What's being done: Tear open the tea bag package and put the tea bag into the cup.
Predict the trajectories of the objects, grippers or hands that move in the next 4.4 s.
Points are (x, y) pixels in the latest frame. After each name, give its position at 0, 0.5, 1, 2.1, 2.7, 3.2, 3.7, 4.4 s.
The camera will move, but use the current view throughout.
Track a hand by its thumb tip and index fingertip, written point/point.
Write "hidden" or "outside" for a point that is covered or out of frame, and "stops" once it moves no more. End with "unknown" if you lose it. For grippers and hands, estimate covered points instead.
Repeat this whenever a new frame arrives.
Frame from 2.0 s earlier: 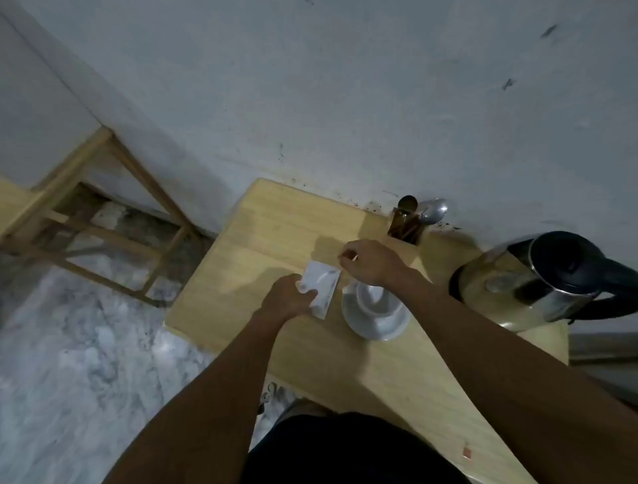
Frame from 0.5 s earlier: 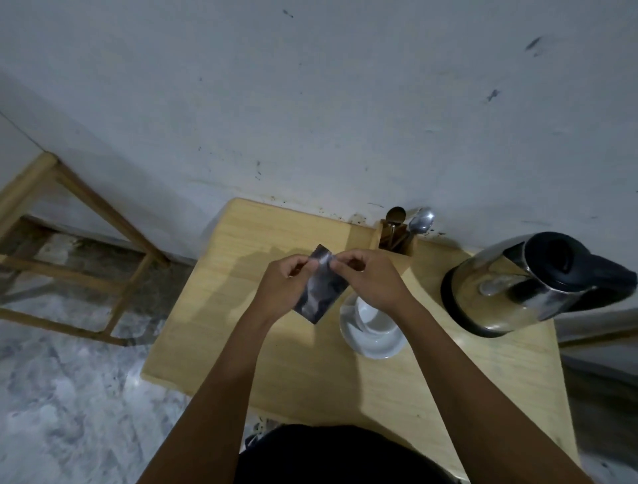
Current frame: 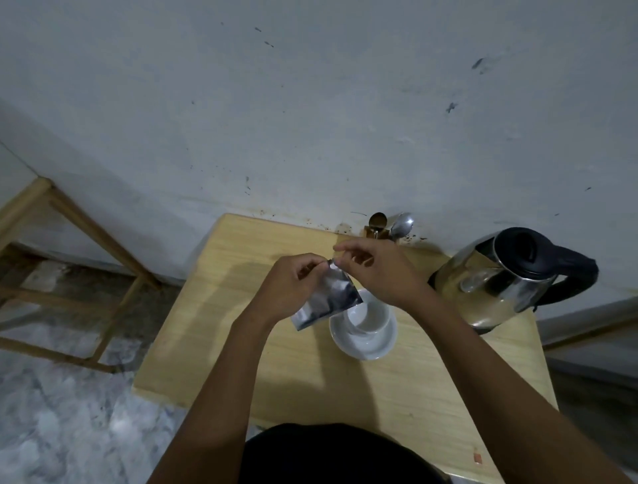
silver foil tea packet: (328, 298) (328, 297) (321, 290) (319, 283) (323, 284) (321, 290) (315, 293) (306, 284)
left hand: (324, 263)/(333, 271) (327, 264)/(336, 273) (319, 251)/(331, 263) (318, 244)/(328, 255) (324, 242)/(334, 253) (321, 246)/(335, 251) (315, 241)/(330, 246) (301, 236)/(314, 241)
right hand: (336, 259)/(334, 252) (338, 264)/(338, 262) (330, 255)/(330, 259) (328, 257)/(328, 245) (334, 250)/(338, 252) (330, 243)/(331, 245) (324, 246)/(324, 247) (339, 256)/(332, 260)

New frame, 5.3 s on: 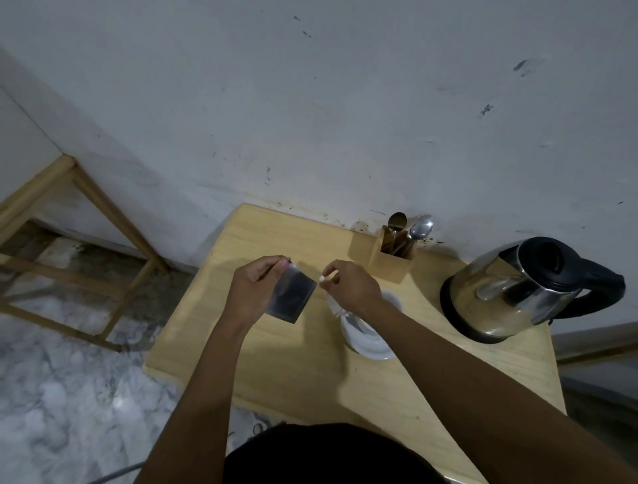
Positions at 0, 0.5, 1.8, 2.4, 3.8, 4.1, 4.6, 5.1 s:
silver foil tea packet: (291, 293) (294, 300) (410, 315) (396, 300) (389, 293) stops
thin foil strip: (327, 278) (327, 298) stops
left hand: (283, 261)/(291, 260) (285, 272)/(292, 273) (396, 278)/(389, 299) (353, 311)/(355, 306) (368, 293)/(369, 292) (369, 292)/(370, 289) stops
right hand: (320, 279)/(322, 276) (330, 251)/(322, 259) (418, 330)/(418, 321) (415, 305)/(415, 309) (413, 293)/(412, 291) (413, 296)/(411, 295) (414, 296)/(415, 297) (417, 296)/(417, 298)

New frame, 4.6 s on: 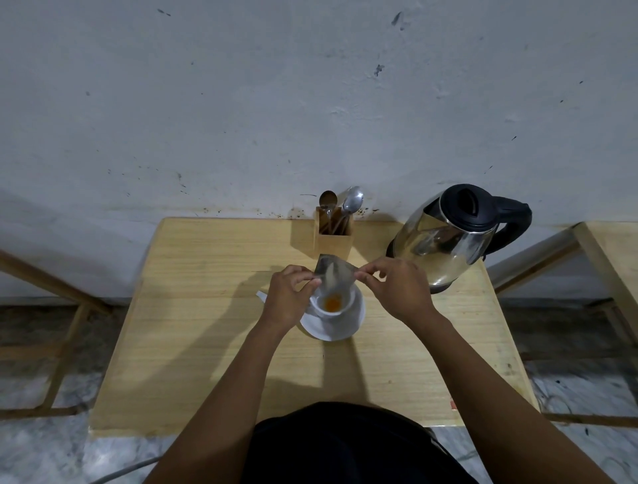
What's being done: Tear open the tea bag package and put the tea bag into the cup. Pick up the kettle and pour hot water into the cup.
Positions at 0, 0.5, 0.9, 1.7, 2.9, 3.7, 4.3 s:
silver foil tea packet: (335, 274) (338, 278) (337, 279) (328, 269) (275, 305) (266, 302) (266, 302)
left hand: (317, 278)/(318, 275) (320, 279)/(320, 276) (321, 279)/(322, 275) (294, 251)/(303, 277) (281, 323)/(279, 308) (312, 291)/(312, 293) (309, 289)/(308, 291)
right hand: (358, 270)/(360, 271) (360, 270)/(361, 271) (360, 272)/(361, 275) (355, 278)/(355, 274) (317, 314)/(331, 280) (409, 270)/(409, 259) (495, 207)/(501, 200)

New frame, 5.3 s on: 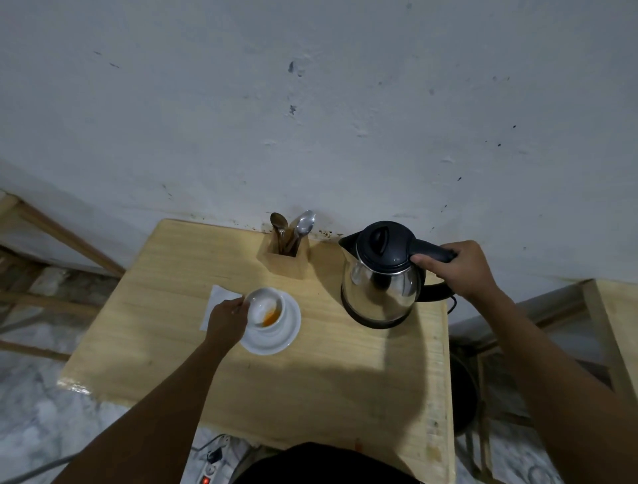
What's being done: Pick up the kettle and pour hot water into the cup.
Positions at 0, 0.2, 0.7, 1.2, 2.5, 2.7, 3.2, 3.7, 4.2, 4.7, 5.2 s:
steel electric kettle with black handle: (382, 274) (379, 272) (345, 276) (328, 291) (316, 295) (321, 293) (333, 290) (330, 288) (332, 288) (332, 284) (336, 279)
right hand: (411, 259)/(446, 276) (412, 255)/(449, 273) (346, 259)/(405, 262) (282, 261)/(336, 258) (256, 270)/(276, 238) (259, 269)/(286, 237) (265, 268)/(300, 230) (264, 266)/(293, 229) (263, 266)/(297, 230) (262, 261)/(294, 223) (263, 257)/(303, 219)

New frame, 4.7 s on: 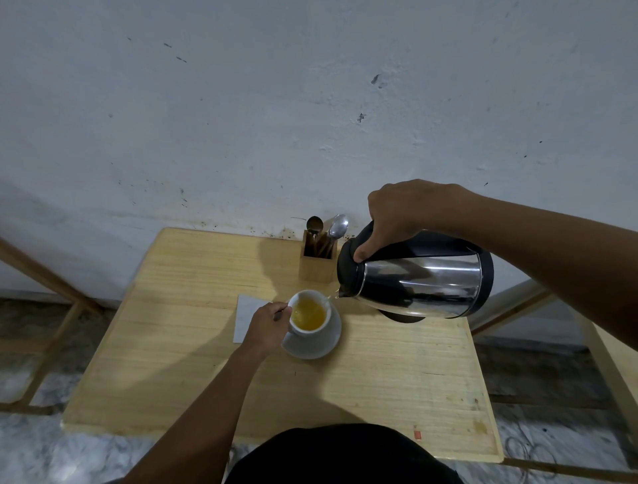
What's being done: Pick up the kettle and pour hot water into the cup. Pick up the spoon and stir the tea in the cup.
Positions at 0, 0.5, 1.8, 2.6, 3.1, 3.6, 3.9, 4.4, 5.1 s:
steel electric kettle with black handle: (414, 275) (414, 272) (393, 283) (408, 269) (409, 272) (411, 272) (415, 271) (428, 268) (428, 268)
left hand: (289, 307)/(291, 308) (289, 308)/(292, 309) (289, 308)/(291, 308) (287, 309)/(291, 323) (288, 307)/(292, 314) (289, 307)/(292, 315) (289, 306)/(289, 311) stops
right hand: (353, 257)/(384, 220) (354, 254)/(384, 217) (378, 251)/(424, 242) (465, 239)/(468, 259) (471, 233)/(471, 258) (479, 231)/(471, 255) (458, 231)/(460, 226) (331, 226)/(333, 217) (332, 216)/(330, 217)

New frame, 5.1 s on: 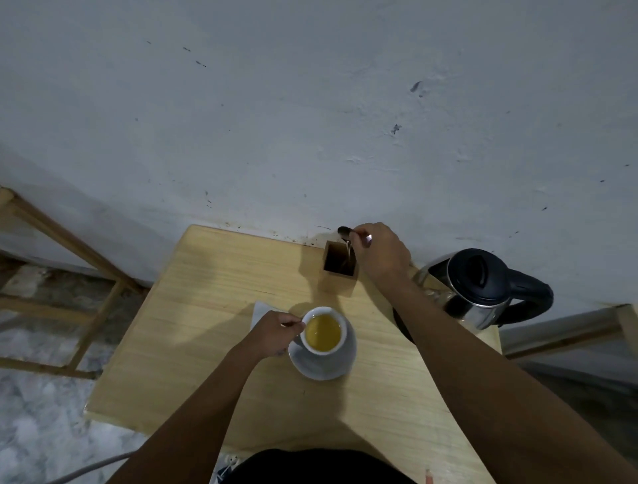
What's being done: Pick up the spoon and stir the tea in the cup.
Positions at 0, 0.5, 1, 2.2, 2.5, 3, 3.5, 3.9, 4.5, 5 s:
metal spoon: (348, 242) (379, 305) (366, 342) (359, 337) (348, 341) (325, 330) (319, 329) (323, 341) (318, 333) (321, 342)
right hand: (356, 232)/(354, 232) (388, 263)/(383, 266) (361, 331)/(352, 328) (372, 358)/(367, 362) (365, 351)/(363, 346) (345, 318)/(348, 327) (332, 318)/(340, 316) (334, 325)/(344, 327) (331, 322)/(340, 323) (337, 330)/(348, 331)

